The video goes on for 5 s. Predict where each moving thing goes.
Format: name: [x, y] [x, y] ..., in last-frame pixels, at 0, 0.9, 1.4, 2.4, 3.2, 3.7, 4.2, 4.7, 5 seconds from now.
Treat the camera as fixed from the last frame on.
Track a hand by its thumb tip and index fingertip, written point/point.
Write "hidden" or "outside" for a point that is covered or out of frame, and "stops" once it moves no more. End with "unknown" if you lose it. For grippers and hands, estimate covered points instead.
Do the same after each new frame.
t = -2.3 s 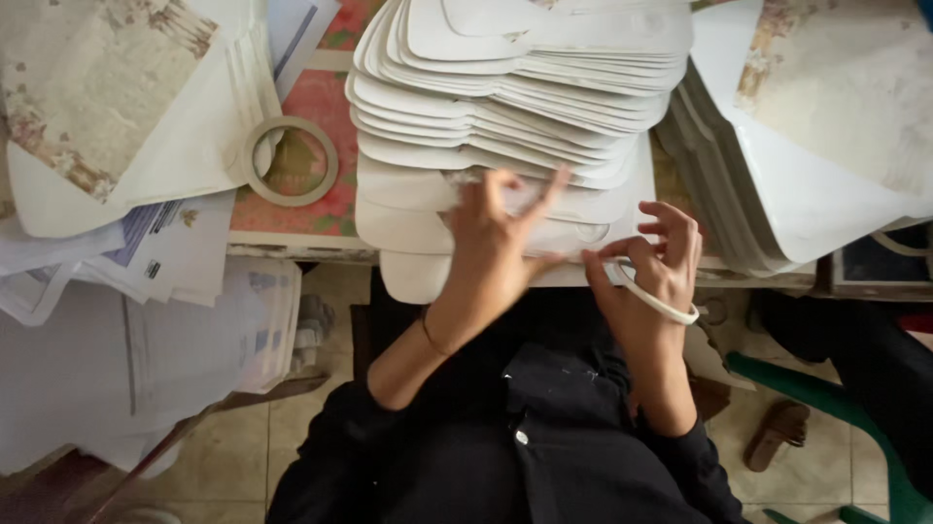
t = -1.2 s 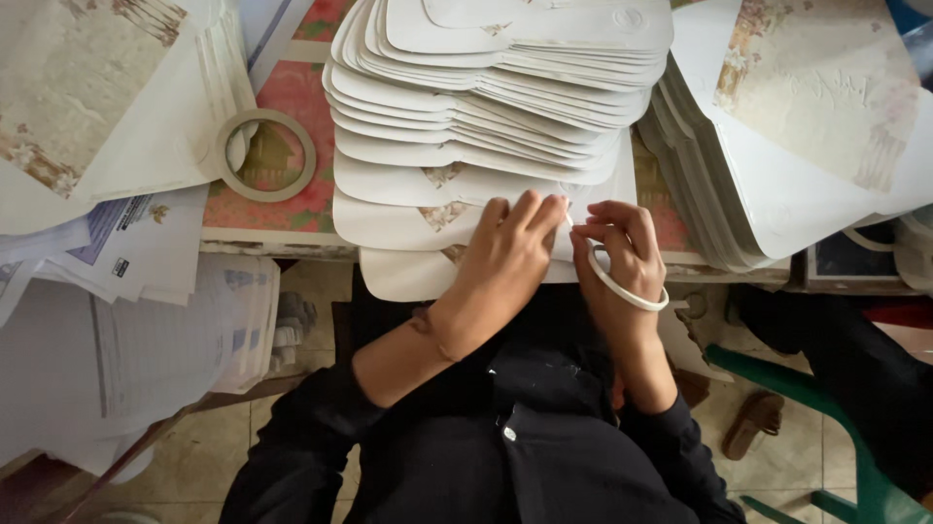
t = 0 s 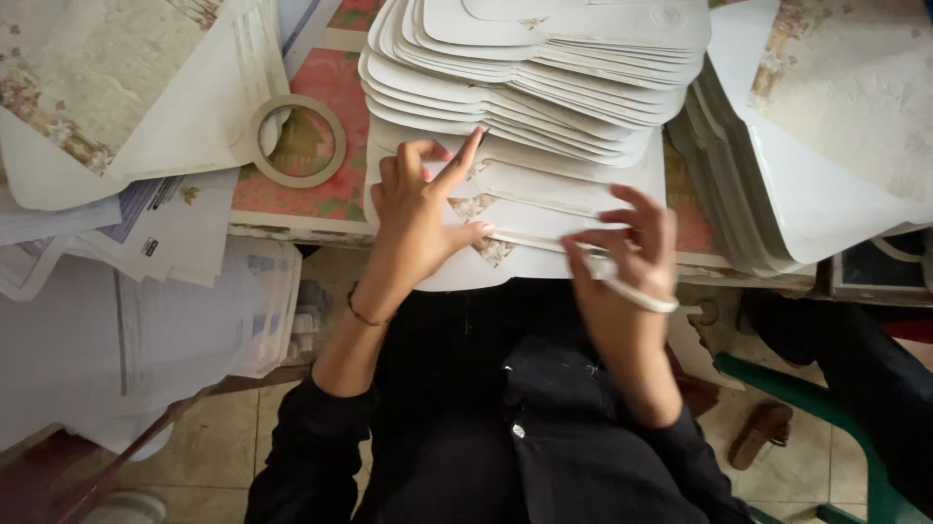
thin white tape roll: [630, 287] [719, 266] [678, 268] [685, 308] [696, 283] [611, 280] [645, 293] [695, 282] [742, 285]
left hand: [485, 238]/[480, 132] [521, 52]/[619, 31] [559, 230]/[581, 208] [404, 185]/[365, 125] [426, 202]/[384, 119] [512, 240]/[510, 138] [522, 252]/[517, 136] [564, 250]/[564, 138] [566, 168]/[607, 128]
right hand: [568, 235]/[578, 227] [653, 184]/[676, 194] [621, 224]/[624, 217] [632, 257]/[650, 246] [657, 225]/[663, 218] [545, 245]/[552, 238] [585, 239]/[594, 231] [636, 245]/[654, 242] [676, 203]/[701, 222]

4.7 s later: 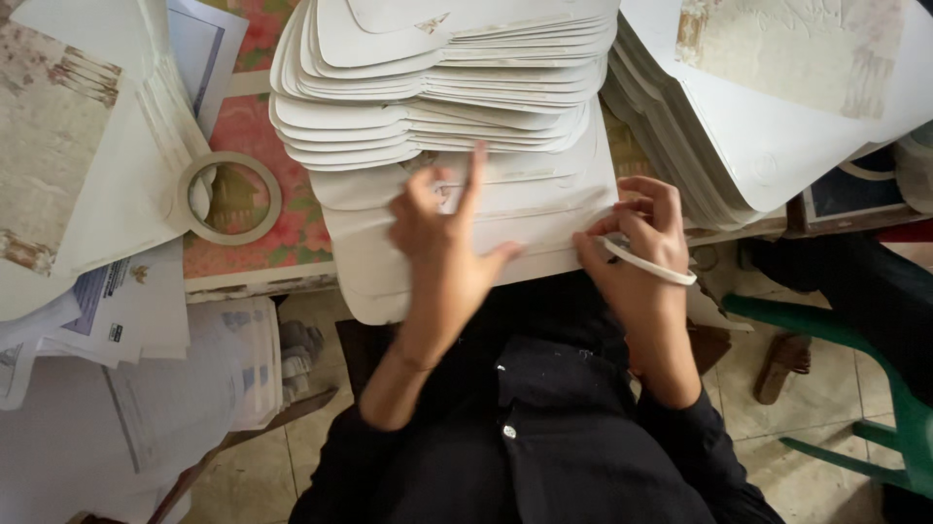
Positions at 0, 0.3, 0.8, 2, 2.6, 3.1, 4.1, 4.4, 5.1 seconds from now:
thin white tape roll: [646, 262] [678, 268] [648, 247] [630, 255] [637, 266] [622, 281] [550, 294] [642, 262] [667, 242]
left hand: [514, 253]/[479, 146] [487, 177]/[514, 130] [485, 188]/[514, 153] [515, 238]/[523, 228] [516, 233]/[514, 223] [541, 227]/[543, 229] [466, 262]/[422, 163] [461, 265]/[430, 167] [460, 85]/[508, 49]
right hand: [581, 235]/[597, 229] [597, 195]/[625, 210] [564, 221]/[574, 213] [564, 219]/[565, 205] [566, 211]/[571, 214] [558, 225]/[567, 231] [480, 260]/[474, 248] [562, 234]/[586, 229] [590, 169]/[613, 185]

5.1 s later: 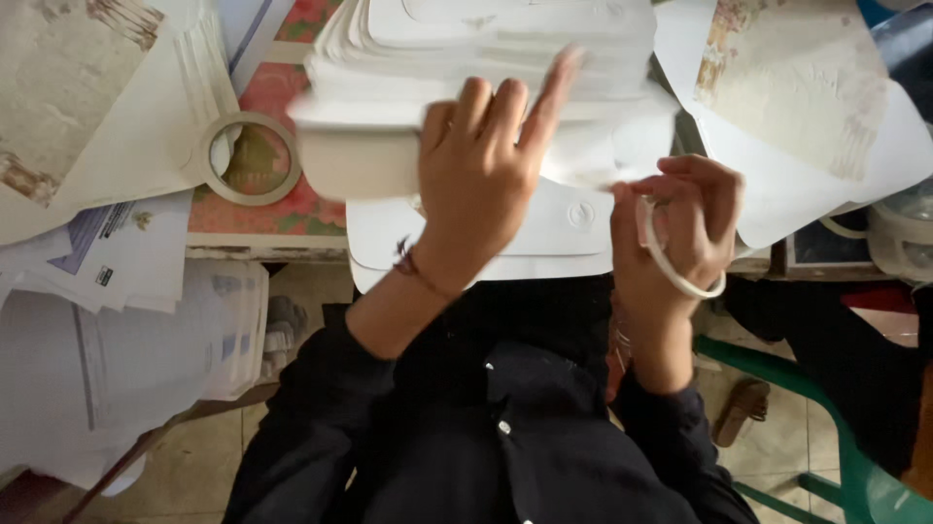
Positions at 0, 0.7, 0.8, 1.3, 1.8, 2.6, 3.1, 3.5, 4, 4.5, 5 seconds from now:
thin white tape roll: [681, 250] [631, 279] [622, 294] [629, 302] [573, 291] [654, 279] [689, 265] [642, 257] [625, 290] [563, 283] [612, 281]
stack of white floral envelope blanks: [484, 76] [477, 88] stops
left hand: [508, 84]/[566, 54] [536, 247]/[549, 235] [538, 243]/[549, 236] [523, 224]/[558, 148] [464, 242]/[457, 144] [478, 254]/[471, 158] [494, 167]/[517, 146] [464, 186]/[535, 143] [541, 244]/[553, 231] [453, 237]/[453, 151] [469, 253]/[453, 154]
right hand: [619, 176]/[639, 193] [576, 232]/[580, 231] [570, 242]/[572, 243] [569, 257]/[576, 251] [506, 257]/[507, 248] [582, 244]/[607, 242] [604, 201]/[636, 217] [579, 218]/[590, 223] [576, 238]/[579, 241] [500, 256]/[498, 245] [547, 240]/[559, 233]

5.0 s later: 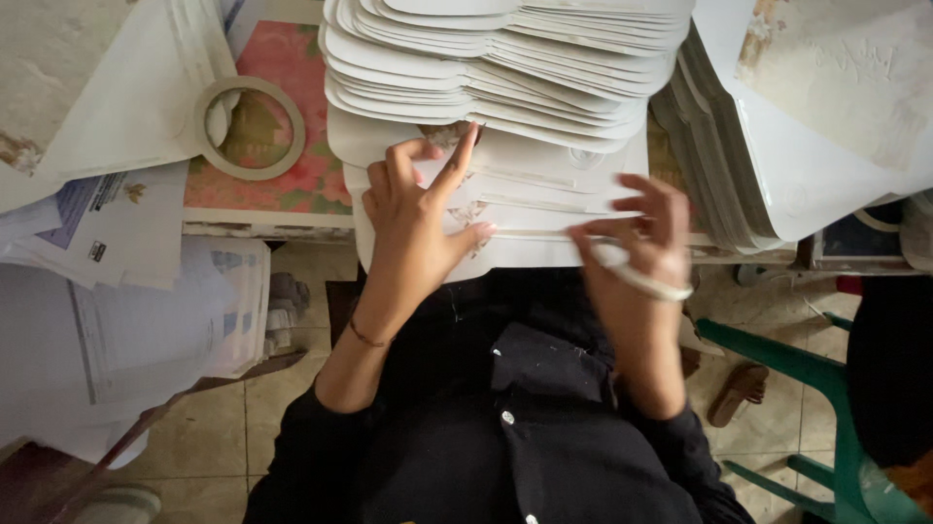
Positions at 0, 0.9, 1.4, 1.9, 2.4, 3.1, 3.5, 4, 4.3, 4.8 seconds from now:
thin white tape roll: [641, 275] [674, 251] [651, 262] [660, 303] [587, 304] [683, 288] [690, 275] [677, 275] [665, 319] [579, 289]
left hand: [486, 238]/[474, 130] [487, 132]/[530, 91] [564, 213]/[566, 202] [535, 231]/[568, 198] [491, 260]/[482, 164] [561, 256]/[585, 164] [491, 171]/[546, 134] [557, 245]/[574, 216] [584, 239]/[599, 218] [477, 250]/[482, 165]
right hand: [573, 228]/[586, 220] [605, 194]/[625, 204] [595, 213]/[601, 215] [593, 251]/[605, 237] [510, 263]/[519, 259] [605, 249]/[634, 255] [615, 214]/[641, 225] [611, 229]/[618, 225] [597, 266]/[609, 268] [508, 266]/[518, 259]

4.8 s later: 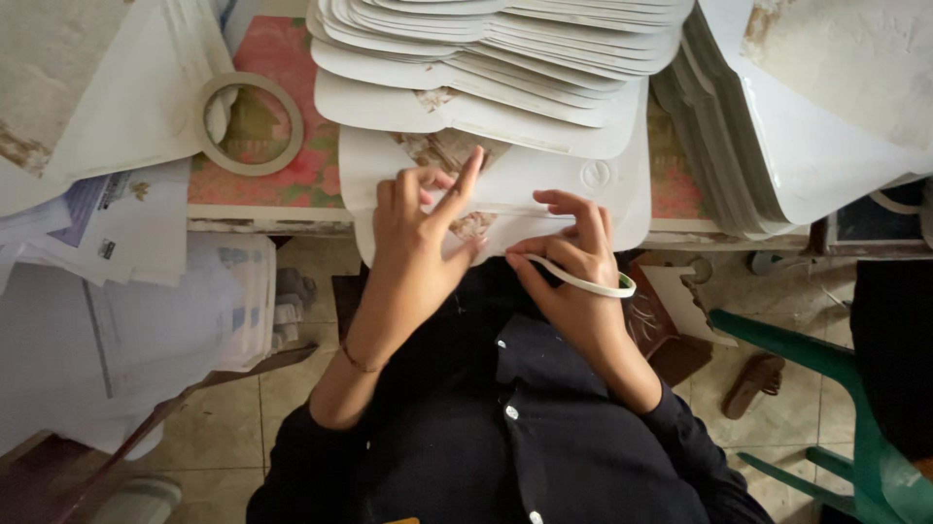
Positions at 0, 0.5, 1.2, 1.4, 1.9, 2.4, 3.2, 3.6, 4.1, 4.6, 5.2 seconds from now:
thin white tape roll: [580, 277] [686, 280] [696, 257] [669, 236] [639, 254] [738, 296] hidden hidden hidden hidden hidden
stack of white floral envelope blanks: [493, 52] [493, 52] [500, 32] [504, 28] [507, 30] [507, 30] outside outside outside outside outside
left hand: [478, 239]/[479, 152] [491, 256]/[490, 156] [507, 169]/[557, 129] [497, 122]/[549, 78] [569, 225]/[574, 214] [560, 216]/[599, 195] [495, 117]/[575, 59] outside [538, 33]/outside outside outside
right hand: [508, 254]/[517, 247] [605, 235]/[626, 237] [622, 202]/[644, 208] [615, 193]/[622, 190] [592, 214]/[596, 214] [723, 282]/[743, 216] [681, 300]/[661, 276] outside outside outside [908, 50]/outside

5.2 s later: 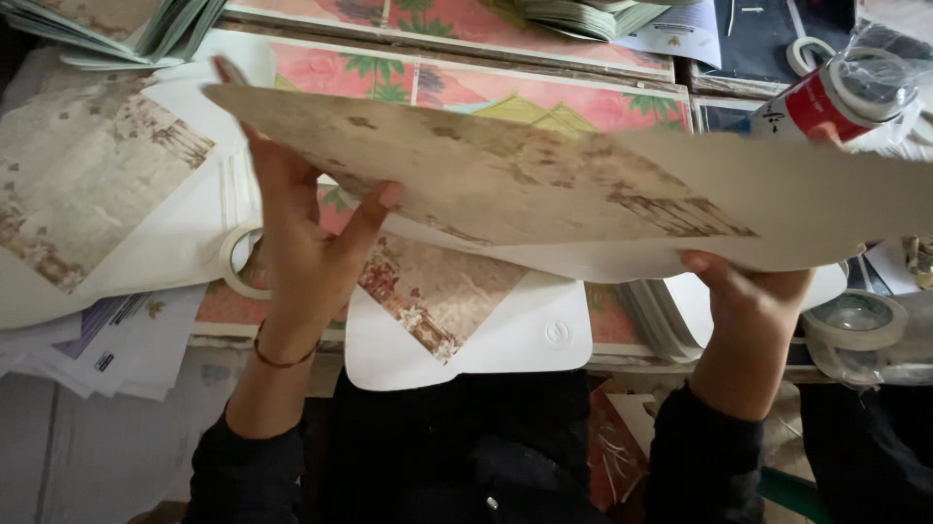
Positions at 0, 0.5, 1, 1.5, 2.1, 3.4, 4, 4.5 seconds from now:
stack of white floral envelope blanks: [561, 189] [562, 169] [551, 175] [559, 183] [557, 172] [793, 149] [700, 204] [703, 214]
left hand: [398, 178]/[224, 82] [424, 180]/[282, 74] [417, 176]/[243, 50] [431, 185]/[255, 77] [401, 213]/[281, 122] [600, 208]/[653, 112] [249, 195]/[160, 151] [263, 132]/[251, 87]
right hand: [684, 246]/[777, 152] [594, 264]/[644, 210] [653, 246]/[718, 177] [683, 248]/[761, 197] [601, 244]/[671, 198] [754, 312]/[751, 292] [727, 315]/[734, 290] [729, 333]/[733, 301]

